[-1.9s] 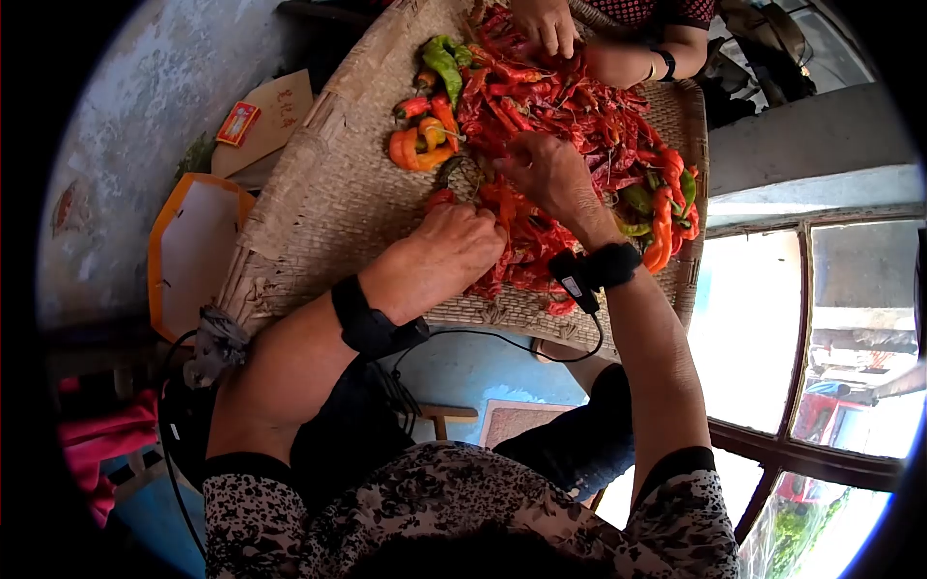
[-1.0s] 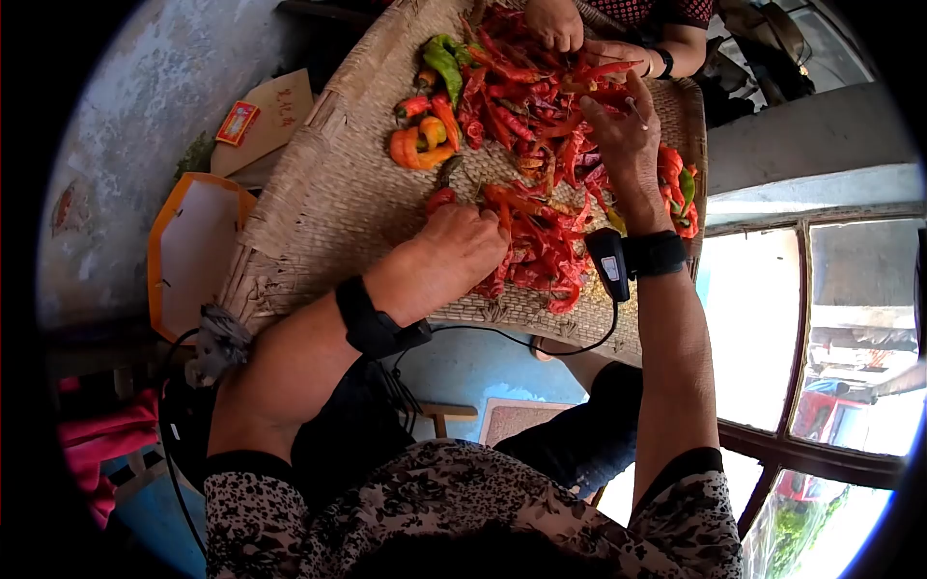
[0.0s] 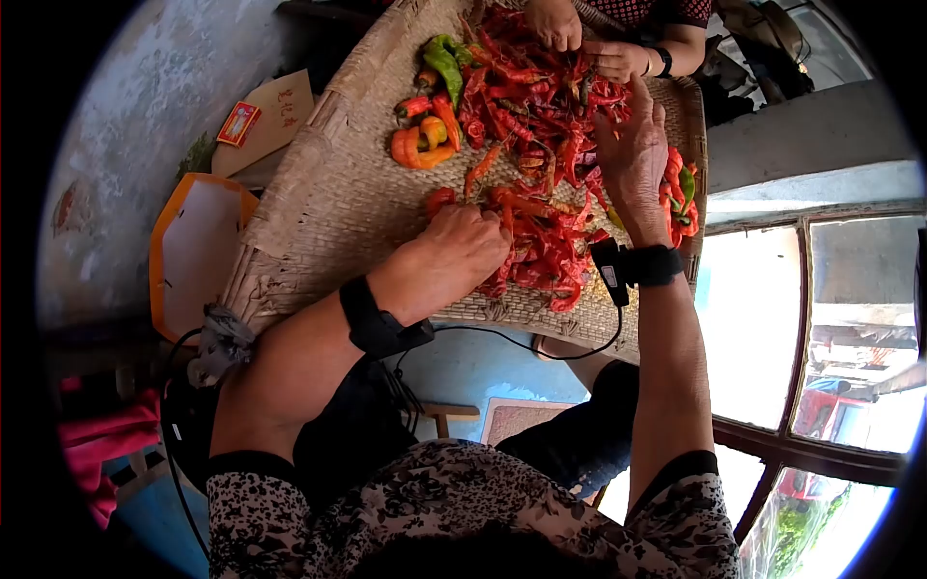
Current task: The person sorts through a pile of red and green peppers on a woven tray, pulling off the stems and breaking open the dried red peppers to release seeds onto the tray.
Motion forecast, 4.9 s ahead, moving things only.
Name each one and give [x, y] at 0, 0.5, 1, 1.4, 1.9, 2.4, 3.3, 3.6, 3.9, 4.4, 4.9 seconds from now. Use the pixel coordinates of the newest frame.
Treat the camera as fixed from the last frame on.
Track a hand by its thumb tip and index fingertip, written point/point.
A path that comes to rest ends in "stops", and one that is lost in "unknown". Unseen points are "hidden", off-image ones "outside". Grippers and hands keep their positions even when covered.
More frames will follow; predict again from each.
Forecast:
slender orange-red dried pepper: [482, 165] [499, 147] hidden hidden hidden hidden hidden hidden hidden hidden hidden
yellowish dried pepper: hidden hidden [534, 212] [602, 177] [616, 137] [616, 137] [616, 137] [616, 137] hidden hidden hidden
small dried red pepper: hidden hidden hidden hidden hidden hidden [607, 228] [695, 140] hidden hidden hidden
left hand: [478, 247]/[485, 236] [479, 246]/[487, 235] [489, 222]/[507, 209] [493, 234]/[514, 221] [488, 238]/[516, 218] [485, 240]/[518, 218] [486, 231]/[527, 216] stops
right hand: [597, 108]/[625, 75] [523, 154]/[521, 145] [564, 209]/[556, 196] [598, 171]/[599, 157] [548, 183]/[545, 153] [629, 98]/[643, 82] [609, 211]/[615, 204] [648, 178]/[668, 156] [581, 240]/[577, 225] [605, 237]/[609, 233] [604, 233]/[609, 207]

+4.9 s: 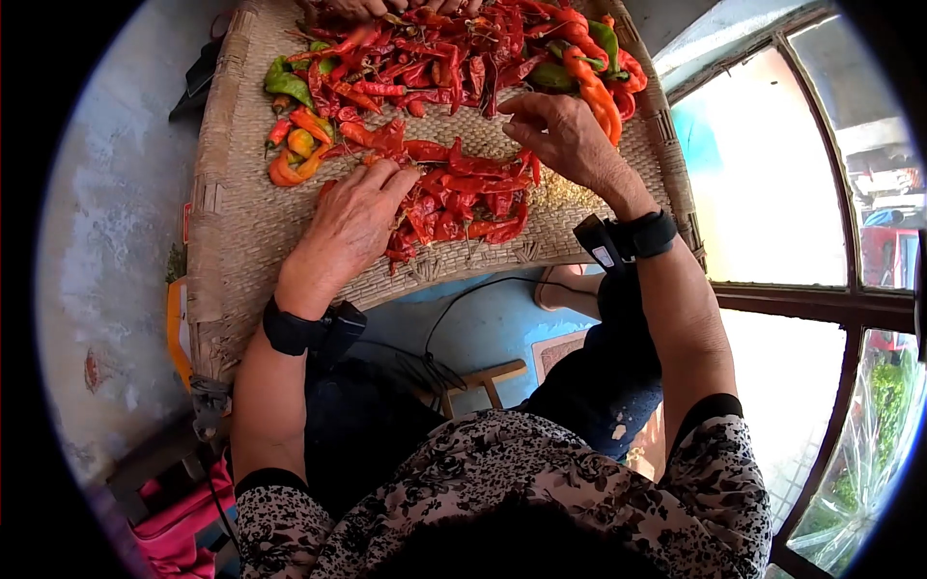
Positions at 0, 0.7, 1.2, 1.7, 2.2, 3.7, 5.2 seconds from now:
long curved dried red pepper: [424, 151] [422, 152] [453, 125] hidden hidden hidden hidden
broad dried red pepper: hidden hidden hidden hidden [419, 149] [468, 32] [468, 32]
pale orange dried pepper: hidden hidden hidden hidden [371, 150] [421, 152] [457, 105]
left hand: [378, 197]/[409, 168] [370, 158]/[382, 116] [364, 177]/[374, 147] [376, 161]/[385, 130] [389, 156]/[389, 131] [402, 175]/[406, 144] [348, 192]/[366, 169]
right hand: [505, 133]/[501, 103] [462, 162]/[456, 149] [492, 124]/[499, 115] [496, 87]/[506, 44] [444, 140]/[453, 142] [411, 156]/[414, 148] [431, 223]/[431, 210]

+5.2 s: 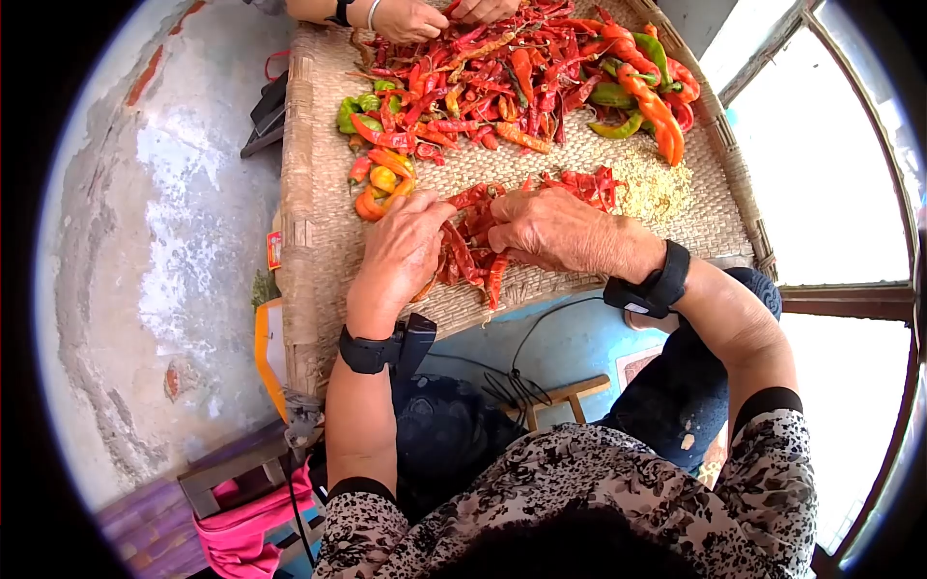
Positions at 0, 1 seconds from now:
thin orange-red pepper: [495, 275] [500, 204]
right hand: [513, 251]/[512, 238] [528, 230]/[534, 219]

